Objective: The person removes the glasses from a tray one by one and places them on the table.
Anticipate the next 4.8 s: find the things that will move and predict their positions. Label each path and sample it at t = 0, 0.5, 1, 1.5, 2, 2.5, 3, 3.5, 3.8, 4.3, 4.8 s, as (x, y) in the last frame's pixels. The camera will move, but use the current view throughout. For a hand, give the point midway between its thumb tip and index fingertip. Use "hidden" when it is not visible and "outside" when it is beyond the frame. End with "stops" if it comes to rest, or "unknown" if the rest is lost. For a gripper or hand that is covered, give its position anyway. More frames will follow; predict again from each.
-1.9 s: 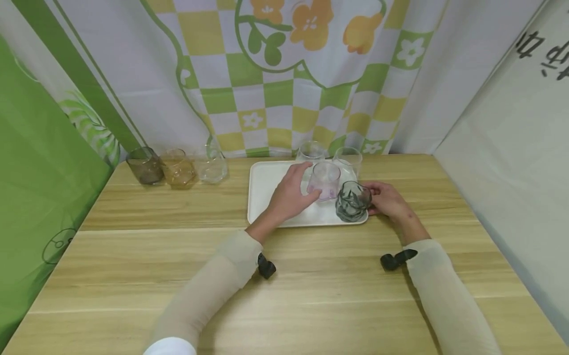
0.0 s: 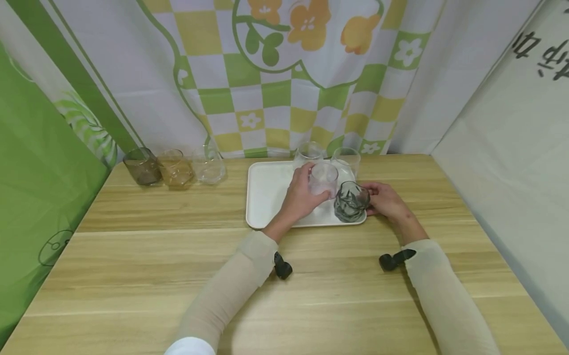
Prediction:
pale pink glass: (323, 180) (321, 181) (315, 181) (296, 176) (270, 165) (250, 161) (238, 160) (238, 159) (237, 160) (235, 163) (234, 165)
left hand: (325, 178) (325, 179) (318, 178) (299, 173) (274, 160) (253, 154) (242, 153) (243, 153) (244, 154) (240, 155) (237, 156)

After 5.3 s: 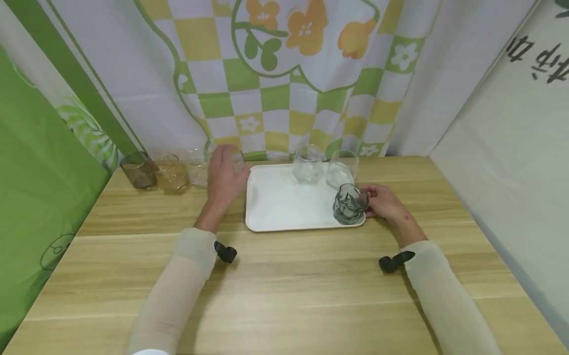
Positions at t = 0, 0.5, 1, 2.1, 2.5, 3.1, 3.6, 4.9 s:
dark green twisted glass: (350, 204) (350, 204) (350, 204) (351, 201) (351, 201) (352, 200) (352, 200) (312, 187)
left hand: (247, 158) (280, 167) (314, 183) (356, 194) (356, 195) (356, 195) (356, 196) (318, 185)

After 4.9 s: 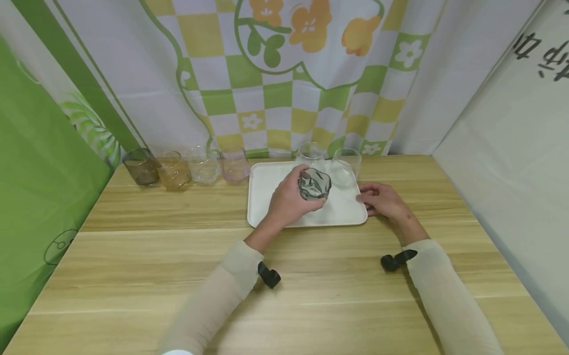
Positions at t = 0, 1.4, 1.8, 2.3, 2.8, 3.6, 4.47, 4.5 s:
dark green twisted glass: (314, 185) (230, 184) (206, 187) (183, 189) (163, 193) (142, 194) stops
left hand: (320, 183) (239, 178) (213, 179) (191, 180) (169, 183) (147, 183) stops

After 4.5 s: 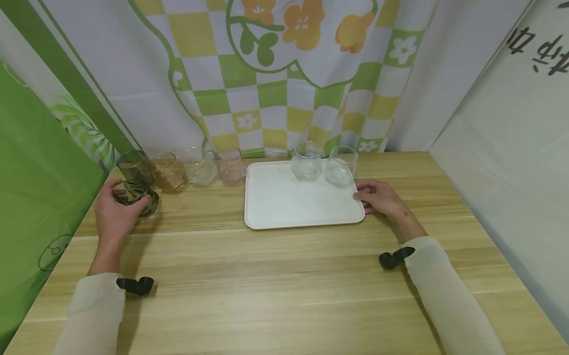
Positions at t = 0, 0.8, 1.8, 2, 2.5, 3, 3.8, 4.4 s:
left hand: (140, 187) (140, 187) (168, 177) (194, 179) (250, 183) (287, 175) (302, 159) (307, 151)

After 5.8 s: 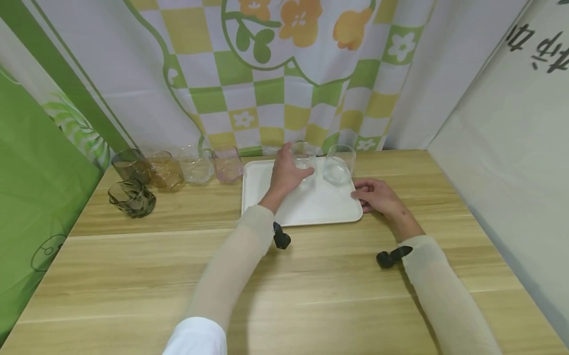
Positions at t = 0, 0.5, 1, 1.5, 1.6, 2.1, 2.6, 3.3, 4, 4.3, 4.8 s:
clear faceted glass: (302, 162) (293, 161) (254, 166) (217, 177) (211, 178) (185, 184) (173, 187) (171, 191) stops
left hand: (305, 156) (296, 156) (258, 161) (220, 172) (215, 174) (189, 177) (177, 181) (172, 183) stops

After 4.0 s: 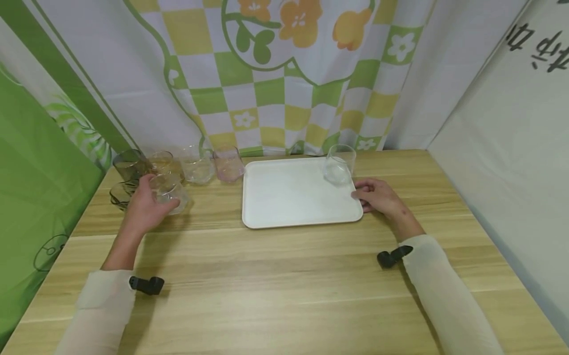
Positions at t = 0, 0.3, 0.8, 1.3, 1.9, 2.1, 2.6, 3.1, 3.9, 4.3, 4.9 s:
left hand: (172, 186) (172, 185) (173, 182) (173, 173) (200, 170) (219, 172) (266, 175) (292, 171) (320, 165) (327, 162) (337, 159)

